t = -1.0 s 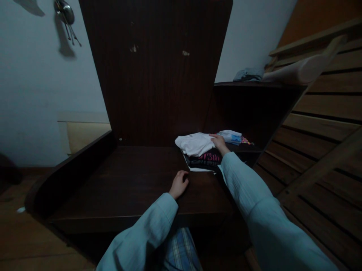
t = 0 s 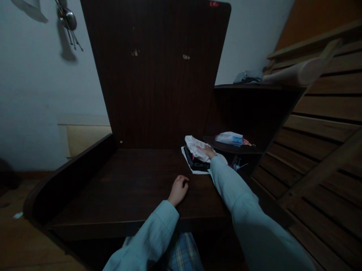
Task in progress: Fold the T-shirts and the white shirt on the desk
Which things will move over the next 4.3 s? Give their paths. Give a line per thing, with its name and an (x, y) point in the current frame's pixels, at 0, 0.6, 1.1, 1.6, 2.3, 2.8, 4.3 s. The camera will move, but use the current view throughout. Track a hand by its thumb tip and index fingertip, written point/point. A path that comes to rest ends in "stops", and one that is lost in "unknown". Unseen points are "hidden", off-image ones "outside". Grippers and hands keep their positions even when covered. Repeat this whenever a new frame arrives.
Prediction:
white T-shirt: (199, 148) (202, 150) (201, 149) (192, 148) (174, 150) (175, 152) (186, 151)
black T-shirt with pink lettering: (196, 160) (196, 160) (199, 161) (220, 158) (202, 157) (202, 159) (189, 165)
dark grey T-shirt: (198, 166) (198, 166) (203, 166) (218, 168) (201, 171) (189, 171) (189, 171)
folded white shirt: (198, 172) (198, 172) (203, 171) (194, 172) (180, 176) (184, 177) (184, 177)
left hand: (185, 184)/(189, 182) (185, 183)/(187, 177) (191, 172)/(194, 173) (182, 173)/(183, 173) (164, 176)/(165, 178) (150, 153)/(154, 157) (169, 153)/(164, 159)
right hand: (196, 147)/(203, 147) (187, 159)/(191, 147) (195, 164)/(197, 154) (183, 160)/(186, 157) (165, 164)/(169, 157) (192, 146)/(195, 148) (204, 159)/(208, 163)

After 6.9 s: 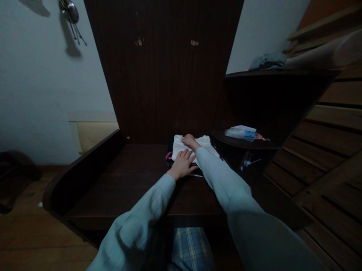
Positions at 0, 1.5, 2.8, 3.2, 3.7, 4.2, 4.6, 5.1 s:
left hand: (198, 167)/(197, 156) (146, 166)/(145, 161) (153, 181)/(149, 171) (152, 182)/(149, 171) unknown
right hand: (183, 142)/(183, 144) (161, 168)/(156, 159) unknown

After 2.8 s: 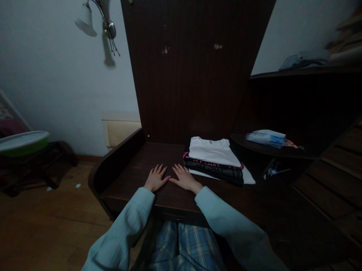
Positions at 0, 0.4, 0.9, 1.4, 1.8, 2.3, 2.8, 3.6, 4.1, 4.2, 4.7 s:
white T-shirt: (213, 151) (213, 151) (213, 151) (213, 151) (213, 151) (213, 151) (213, 151) (213, 151) (217, 151) (216, 152) (182, 140)

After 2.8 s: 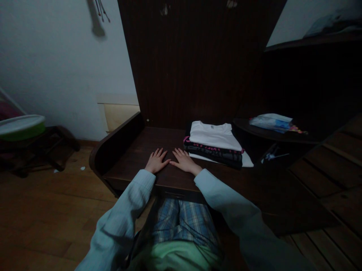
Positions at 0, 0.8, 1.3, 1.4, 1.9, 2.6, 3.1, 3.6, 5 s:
white T-shirt: (214, 136) (214, 136) (217, 135) (217, 136) (183, 120) (166, 136) (159, 143) (162, 144) (186, 117)
left hand: (169, 160)/(167, 151) (164, 154)/(165, 152) (164, 156)/(166, 154) (163, 156)/(165, 154) (161, 152)/(159, 144) unknown
right hand: (169, 161)/(172, 152) (178, 138)/(175, 135) (198, 129)/(201, 128) (200, 128)/(201, 128) (160, 133)/(156, 132) (181, 141)/(180, 138) (173, 147)/(171, 146) (178, 150)/(176, 152) (233, 87)/(229, 91)

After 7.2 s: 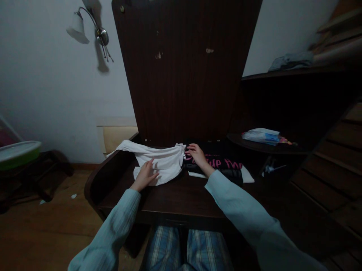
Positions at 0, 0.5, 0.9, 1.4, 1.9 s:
white T-shirt: (158, 162) (152, 164) (153, 162) (148, 159) (146, 156)
black T-shirt with pink lettering: (219, 158) (219, 158) (216, 153) (215, 154) (215, 150)
left hand: (157, 174)/(155, 160) (173, 179)/(175, 169) (173, 173)/(176, 170) (150, 164)/(138, 156) (140, 155)/(130, 146)
right hand: (188, 149)/(187, 146) (200, 168)/(197, 156) (201, 157)/(202, 154) stops

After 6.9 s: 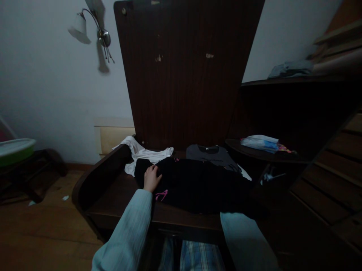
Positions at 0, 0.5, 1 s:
black T-shirt with pink lettering: (195, 187) (183, 175) (188, 183)
left hand: (160, 175)/(160, 172) (115, 152)/(113, 154) (148, 179)/(142, 164)

